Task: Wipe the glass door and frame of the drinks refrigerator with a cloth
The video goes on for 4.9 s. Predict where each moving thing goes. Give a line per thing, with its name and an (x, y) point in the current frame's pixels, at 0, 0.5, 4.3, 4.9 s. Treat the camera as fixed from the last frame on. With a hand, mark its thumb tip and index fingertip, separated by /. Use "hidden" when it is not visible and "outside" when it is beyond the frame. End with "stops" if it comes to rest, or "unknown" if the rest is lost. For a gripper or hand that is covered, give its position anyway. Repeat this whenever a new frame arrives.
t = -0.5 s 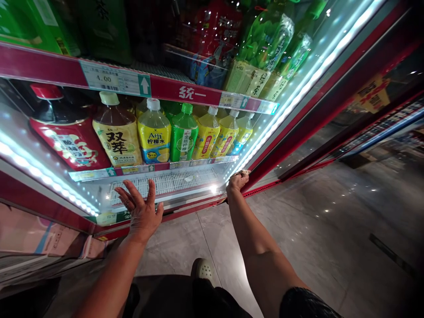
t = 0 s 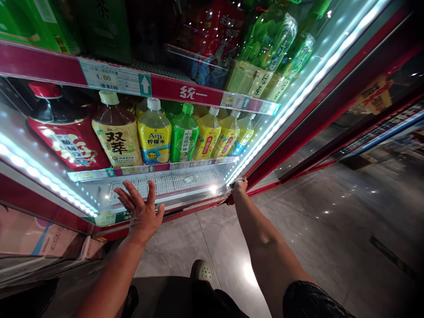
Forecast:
beige cleaning cloth: (242, 180) (253, 169) (222, 166) (217, 164)
left hand: (162, 206)/(152, 180) (162, 204)/(151, 181) (133, 203)/(120, 179) (119, 206)/(98, 183)
right hand: (241, 166)/(243, 167) (252, 161)/(255, 159) (214, 170)/(232, 160) (209, 171)/(228, 162)

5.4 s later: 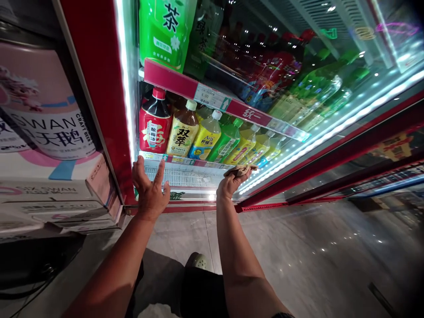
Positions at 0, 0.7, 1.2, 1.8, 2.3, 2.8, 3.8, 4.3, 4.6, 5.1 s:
beige cleaning cloth: (239, 170) (230, 178) (226, 175) (202, 169) (197, 168) (187, 167) (174, 159) (158, 154) (143, 148) (125, 142)
left hand: (166, 183)/(166, 160) (163, 183)/(165, 162) (163, 182)/(168, 163) (160, 182)/(162, 162) (154, 183)/(155, 161) (150, 183)/(149, 160) (147, 181)/(137, 156) (142, 179)/(131, 154) (134, 177)/(119, 154) (123, 175)/(104, 154)
right hand: (232, 175)/(249, 169) (224, 179)/(242, 173) (220, 180)/(237, 173) (201, 176)/(209, 166) (194, 177)/(196, 167) (184, 176)/(179, 164) (170, 175)/(157, 164) (153, 173)/(141, 161) (143, 169)/(128, 158) (125, 169)/(109, 154)

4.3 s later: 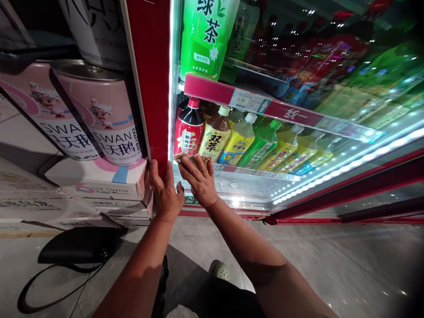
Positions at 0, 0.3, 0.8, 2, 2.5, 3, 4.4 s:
beige cleaning cloth: (192, 161) (179, 155) (165, 150) (187, 148) (208, 154) (220, 160) (240, 174)
left hand: (177, 184)/(170, 161) (171, 182)/(162, 161) (164, 181)/(152, 162) (172, 175)/(163, 152) (182, 178)/(179, 154) (190, 179)/(191, 155) (199, 182)/(206, 159)
right hand: (187, 178)/(177, 167) (179, 175)/(167, 165) (164, 174)/(152, 161) (186, 169)/(173, 157) (205, 171)/(193, 159) (217, 175)/(207, 163) (238, 182)/(229, 173)

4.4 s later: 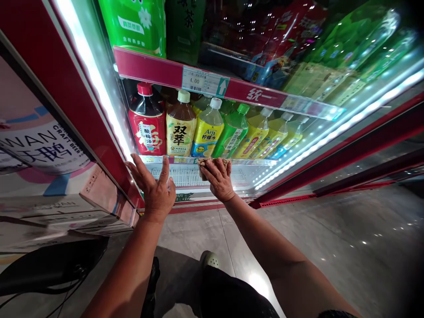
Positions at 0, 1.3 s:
beige cleaning cloth: (212, 166) (233, 168)
left hand: (168, 179)/(168, 154) (173, 181)/(177, 157)
right hand: (212, 174)/(200, 166) (231, 174)/(225, 165)

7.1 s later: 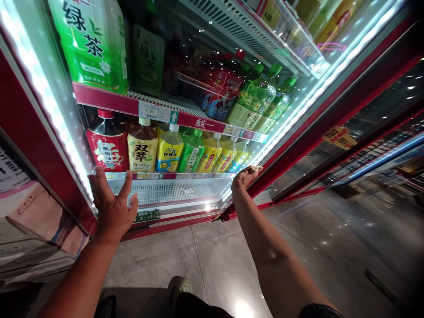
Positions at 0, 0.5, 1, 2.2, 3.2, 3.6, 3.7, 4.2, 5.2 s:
beige cleaning cloth: hidden (242, 171) (233, 171) (212, 168) (182, 166) (171, 167) (170, 168) (156, 165) (116, 154)
left hand: (136, 195)/(131, 172) (128, 194)/(122, 170) (128, 194)/(123, 171) (124, 195)/(130, 173) (122, 196)/(123, 171) (119, 196)/(120, 171) (117, 195)/(120, 171) (114, 195)/(118, 174) (94, 194)/(86, 171)

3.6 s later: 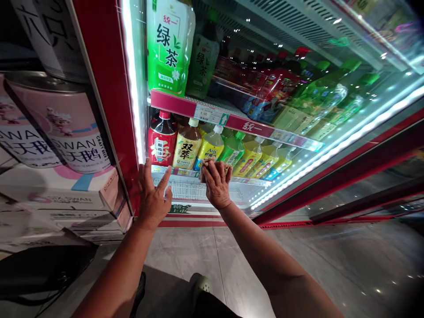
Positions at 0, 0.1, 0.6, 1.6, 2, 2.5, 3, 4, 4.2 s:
beige cleaning cloth: (213, 167) (211, 168) (200, 164) (170, 151) (154, 152) (136, 144) (136, 121) (154, 147) (162, 145)
left hand: (167, 188)/(173, 166) (166, 187)/(173, 166) (163, 186)/(170, 169) (150, 183)/(149, 163) (143, 182)/(126, 159) (131, 182)/(111, 158) (139, 178)/(113, 156) (145, 179)/(134, 152) (147, 179)/(135, 153)
right hand: (210, 178)/(202, 165) (207, 179)/(198, 166) (196, 176)/(184, 164) (162, 171)/(150, 156) (149, 170)/(135, 156) (133, 164)/(116, 150) (135, 150)/(112, 131) (152, 166)/(135, 152) (160, 165)/(142, 151)

